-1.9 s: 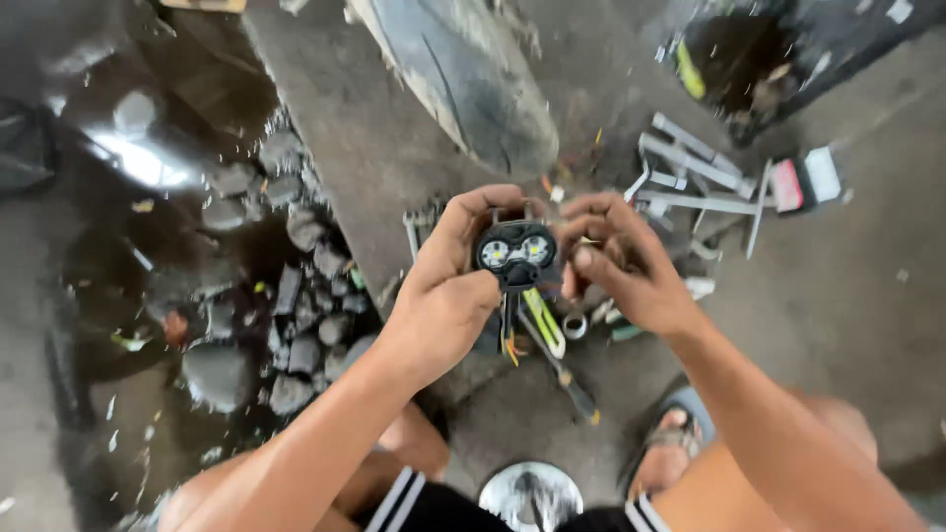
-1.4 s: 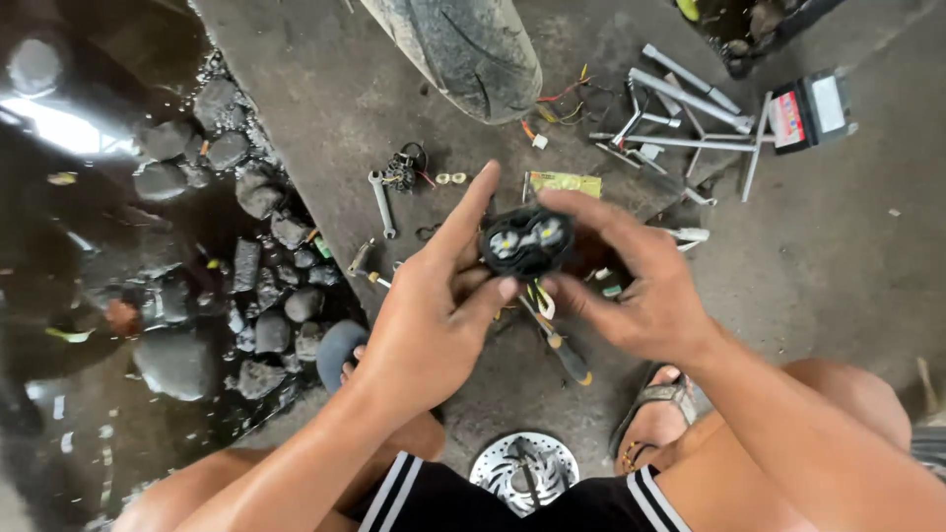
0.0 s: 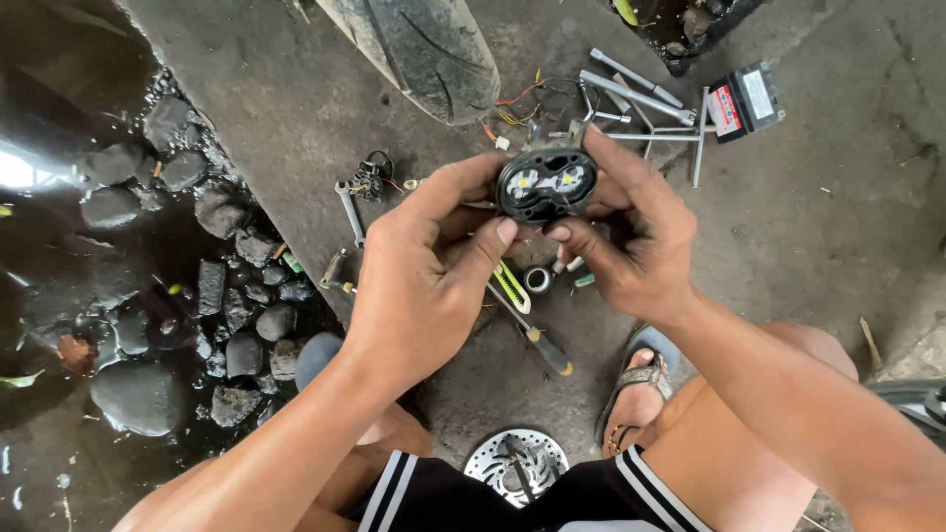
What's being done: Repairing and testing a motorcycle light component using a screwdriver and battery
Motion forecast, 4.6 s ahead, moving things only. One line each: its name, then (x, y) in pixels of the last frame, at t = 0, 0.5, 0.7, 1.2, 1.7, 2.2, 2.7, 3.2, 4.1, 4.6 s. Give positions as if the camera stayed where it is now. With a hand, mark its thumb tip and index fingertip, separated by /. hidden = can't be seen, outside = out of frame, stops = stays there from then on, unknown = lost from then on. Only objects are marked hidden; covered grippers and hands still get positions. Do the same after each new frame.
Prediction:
black twin-LED motorcycle light: (545, 185) (553, 190) (538, 187) (534, 191) (524, 212) (500, 189) (484, 169) (494, 234) (291, 247) (235, 226)
left hand: (504, 226)/(513, 168) (510, 234)/(522, 143) (497, 228)/(511, 147) (512, 240)/(508, 180) (506, 249)/(514, 182) (471, 217)/(476, 153) (504, 234)/(443, 128) (453, 290)/(467, 210) (403, 313)/(246, 102) (321, 275)/(163, 65)
right hand: (555, 227)/(595, 138) (558, 238)/(603, 141) (547, 225)/(589, 140) (557, 206)/(559, 194) (557, 227)/(552, 220) (535, 255)/(545, 166) (556, 202)/(537, 167) (558, 171)/(531, 163) (584, 87)/(606, 140) (630, 117)/(605, 124)

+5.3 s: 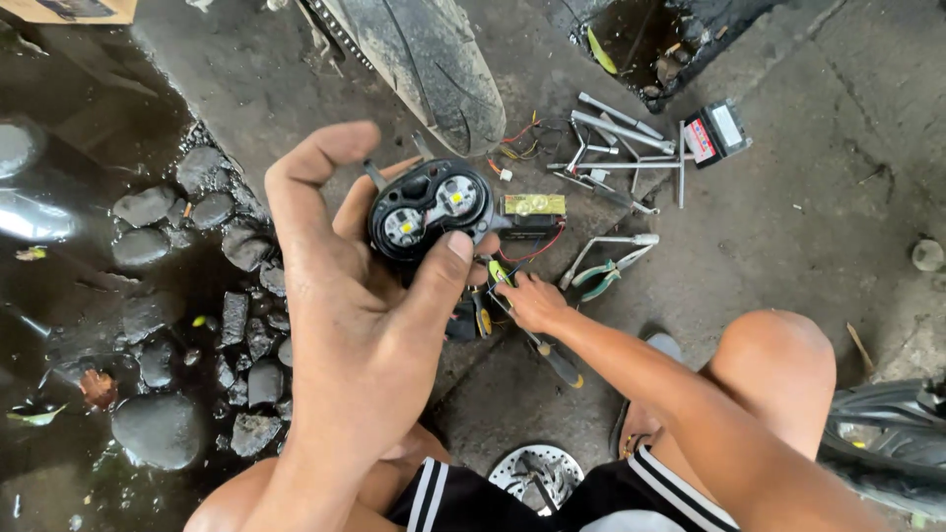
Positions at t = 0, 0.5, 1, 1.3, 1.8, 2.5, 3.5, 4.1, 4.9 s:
black twin-LED motorcycle light: (432, 211) (363, 235) (446, 186) (443, 184) (465, 187) (490, 214) (481, 200) (487, 222) (470, 212)
long screwdriver with black and orange handle: (597, 191) (597, 191) (597, 177) (711, 26) (805, 264) (690, 298) (642, 314) (681, 280) (624, 333)
left hand: (460, 243)/(379, 158) (385, 258)/(325, 147) (459, 217)/(432, 120) (461, 213)/(429, 118) (479, 219)/(446, 122) (500, 236)/(481, 130) (473, 233)/(457, 127) (471, 245)/(484, 176) (458, 245)/(450, 174)
right hand: (512, 312)/(501, 296) (591, 228)/(608, 207) (605, 194)/(633, 183) (684, 32)/(719, 26) (899, 363)/(807, 246) (720, 363)/(662, 296) (620, 338)/(587, 317) (698, 316)/(638, 280) (607, 354)/(566, 324)

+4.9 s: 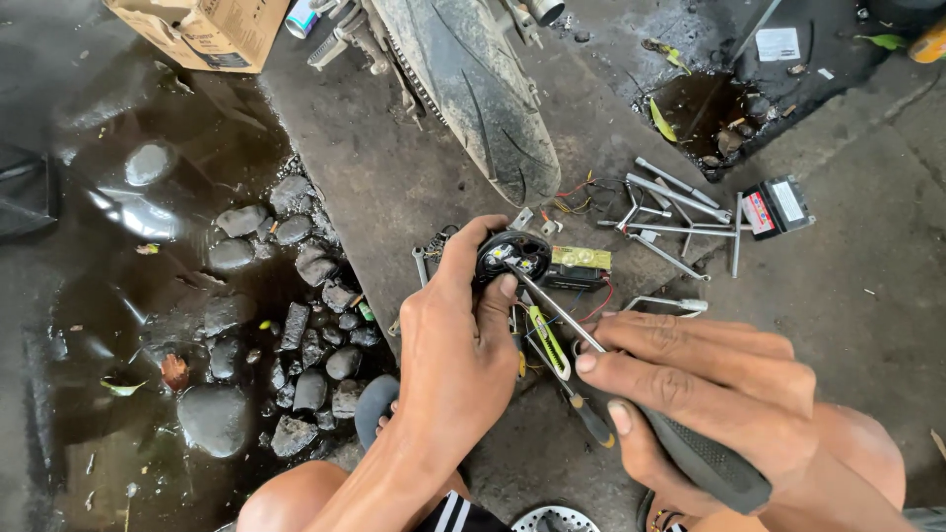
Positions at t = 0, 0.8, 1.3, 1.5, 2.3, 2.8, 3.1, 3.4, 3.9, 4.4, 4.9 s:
long screwdriver with black and orange handle: (624, 372) (719, 343) (673, 349) (674, 347) (662, 362) (691, 369) (681, 370) (677, 371) (663, 360) (657, 359) (723, 363)
left hand: (501, 284)/(502, 224) (507, 271)/(502, 220) (521, 273)/(509, 206) (520, 273)/(512, 210) (521, 269)/(518, 200) (489, 253)/(511, 215) (477, 255)/(502, 210) (509, 282)/(494, 199) (522, 282)/(495, 195) (526, 281)/(505, 205) (532, 284)/(523, 210)
right hand: (617, 395)/(584, 364) (743, 401)/(695, 346) (688, 398)/(654, 347) (686, 390)/(652, 323) (650, 383)/(648, 339) (679, 391)/(675, 366) (676, 395)/(665, 370) (676, 392)/(653, 384) (658, 392)/(623, 374) (675, 432)/(624, 387) (720, 405)/(697, 390)

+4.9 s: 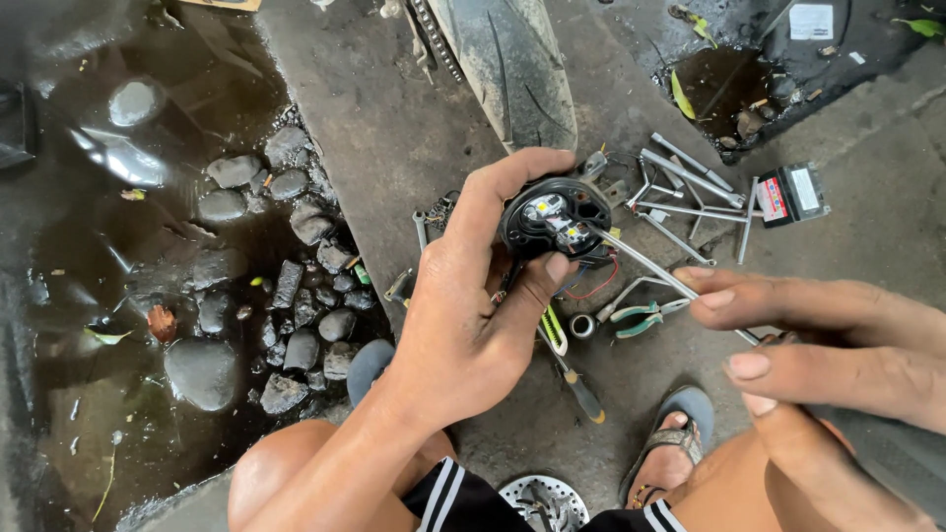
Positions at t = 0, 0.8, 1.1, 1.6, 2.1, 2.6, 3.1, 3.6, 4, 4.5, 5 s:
black twin-LED motorcycle light: (557, 220) (557, 219) (559, 223) (562, 211) (568, 231) (565, 224) (554, 227) (561, 235) (597, 245) (569, 229) (550, 238)
long screwdriver with black and orange handle: (769, 349) (743, 355) (769, 358) (704, 371) (779, 374) (804, 376) (752, 364) (756, 369) (735, 369) (738, 391) (700, 346)
left hand: (564, 251)/(563, 166) (560, 251)/(557, 161) (563, 252)/(567, 165) (580, 254)/(557, 161) (572, 261)/(576, 180) (587, 264)/(561, 164) (570, 263)/(560, 178) (567, 261)/(565, 188) (542, 272)/(619, 235) (547, 248)/(534, 168) (536, 258)/(542, 196)
right hand: (759, 393)/(739, 376) (728, 404)/(697, 363) (762, 395)/(750, 388) (683, 425)/(645, 391) (768, 413)/(753, 402) (791, 406)/(785, 398) (754, 430)/(757, 364) (825, 488)/(760, 387) (817, 486)/(729, 387) (716, 360)/(706, 273) (714, 415)/(661, 385)

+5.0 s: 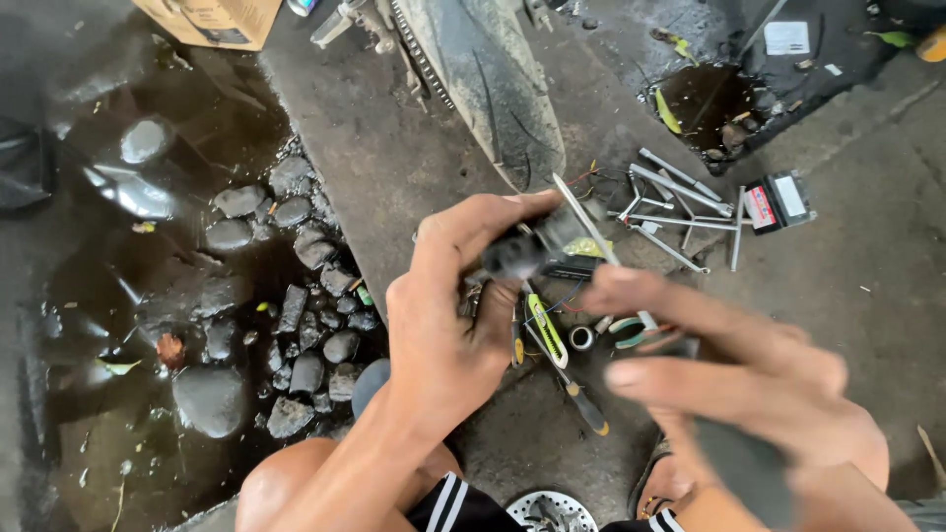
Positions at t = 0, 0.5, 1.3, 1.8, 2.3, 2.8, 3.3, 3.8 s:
black twin-LED motorcycle light: (525, 251) (545, 272) (574, 302) (583, 302) (593, 298) (581, 259) (576, 274) (597, 261)
long screwdriver with black and orange handle: (662, 343) (695, 311) (672, 351) (695, 335) (686, 269) (703, 278) (675, 301) (686, 260)
left hand: (514, 269)/(515, 214) (524, 279)/(531, 251) (541, 315)/(556, 320) (527, 308)/(548, 317) (549, 307)/(568, 283) (543, 264)/(558, 249) (517, 295)/(558, 271) (555, 277)/(549, 294)
right hand: (678, 405)/(629, 380) (658, 393)/(646, 347) (636, 404)/(656, 371) (643, 374)/(683, 370) (653, 269)/(649, 252) (632, 285)/(664, 283) (573, 335)/(651, 337) (643, 259)/(645, 270)

